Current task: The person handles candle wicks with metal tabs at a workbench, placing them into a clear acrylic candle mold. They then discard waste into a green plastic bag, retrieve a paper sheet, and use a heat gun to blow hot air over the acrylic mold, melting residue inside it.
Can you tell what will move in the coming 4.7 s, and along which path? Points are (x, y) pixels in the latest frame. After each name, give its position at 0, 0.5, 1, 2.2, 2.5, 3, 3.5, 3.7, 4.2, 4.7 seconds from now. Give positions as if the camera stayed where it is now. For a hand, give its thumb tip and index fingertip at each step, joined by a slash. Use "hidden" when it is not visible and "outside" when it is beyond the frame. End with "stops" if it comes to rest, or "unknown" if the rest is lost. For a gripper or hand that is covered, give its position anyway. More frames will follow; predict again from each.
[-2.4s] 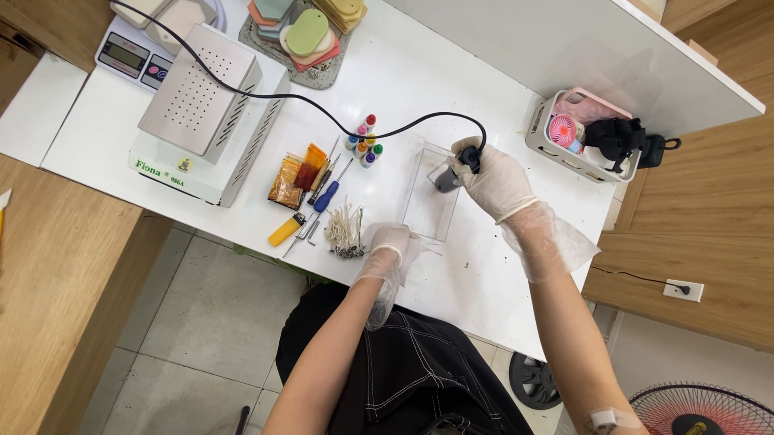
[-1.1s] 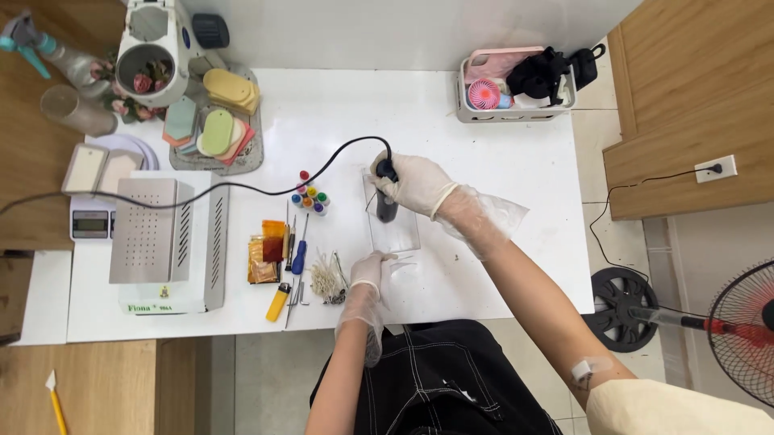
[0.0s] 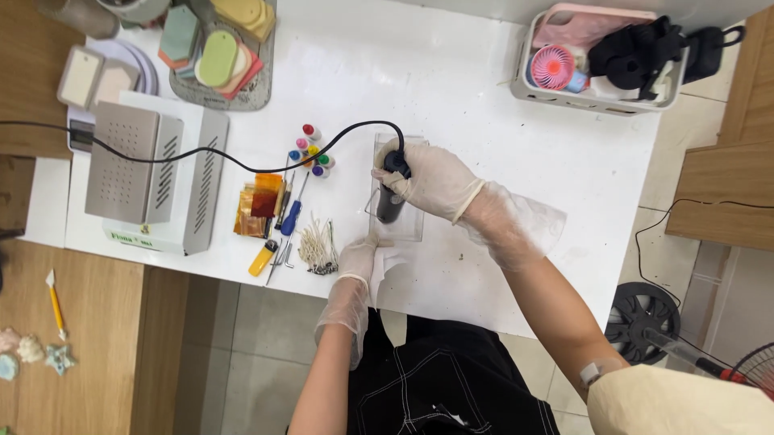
black corded heat gun: (393, 185) (390, 180) (385, 177) (389, 181) (389, 181) (382, 188) (376, 192) (374, 195) stops
right hand: (378, 178)/(383, 168) (374, 173)/(379, 165) (370, 163)/(380, 154) (368, 168)/(383, 160) (368, 168)/(384, 160) (357, 183)/(372, 170) (348, 193)/(364, 175) (347, 200)/(365, 182) (347, 206)/(369, 190) (346, 207)/(363, 188)

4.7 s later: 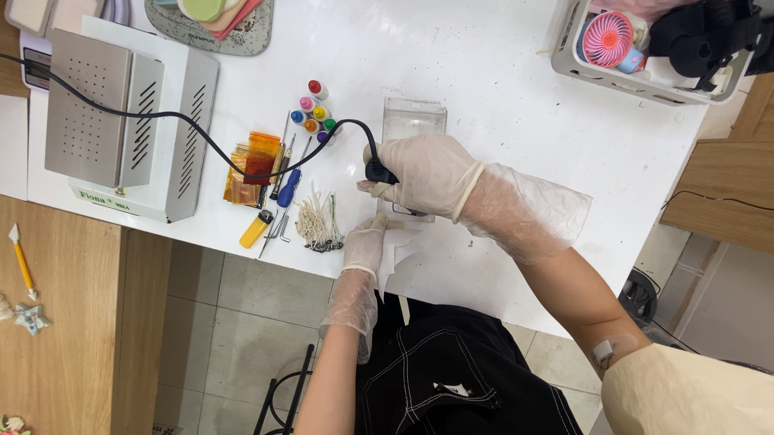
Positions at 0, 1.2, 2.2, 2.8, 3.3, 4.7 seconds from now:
black corded heat gun: (391, 180) (387, 179) (388, 166) (390, 156) (395, 136) (421, 143)
left hand: (384, 215)/(393, 223) (385, 214)/(396, 221) (386, 212)/(401, 222) (386, 210)/(401, 220) (383, 208)/(401, 220) (395, 205)/(409, 216)
right hand: (363, 191)/(382, 170) (359, 191)/(383, 170) (359, 179)/(378, 151) (362, 170)/(379, 147) (364, 142)/(383, 125) (421, 141)/(425, 120)

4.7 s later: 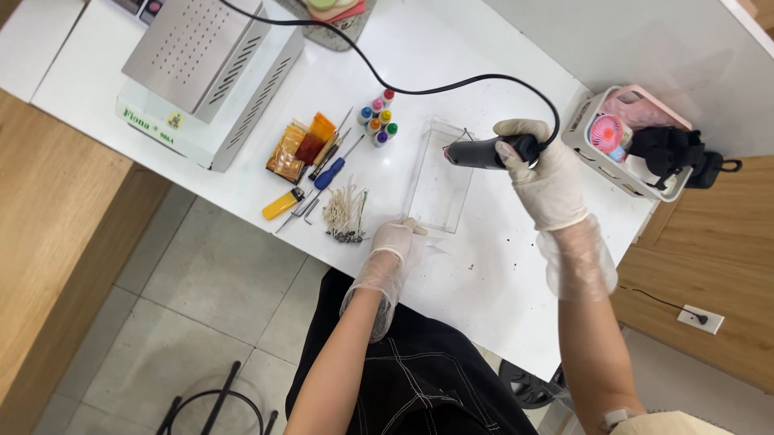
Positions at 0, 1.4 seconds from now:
black corded heat gun: (492, 152) (473, 206)
left hand: (414, 223)/(423, 236) (490, 246)/(436, 194)
right hand: (493, 150)/(501, 134) (459, 232)/(464, 194)

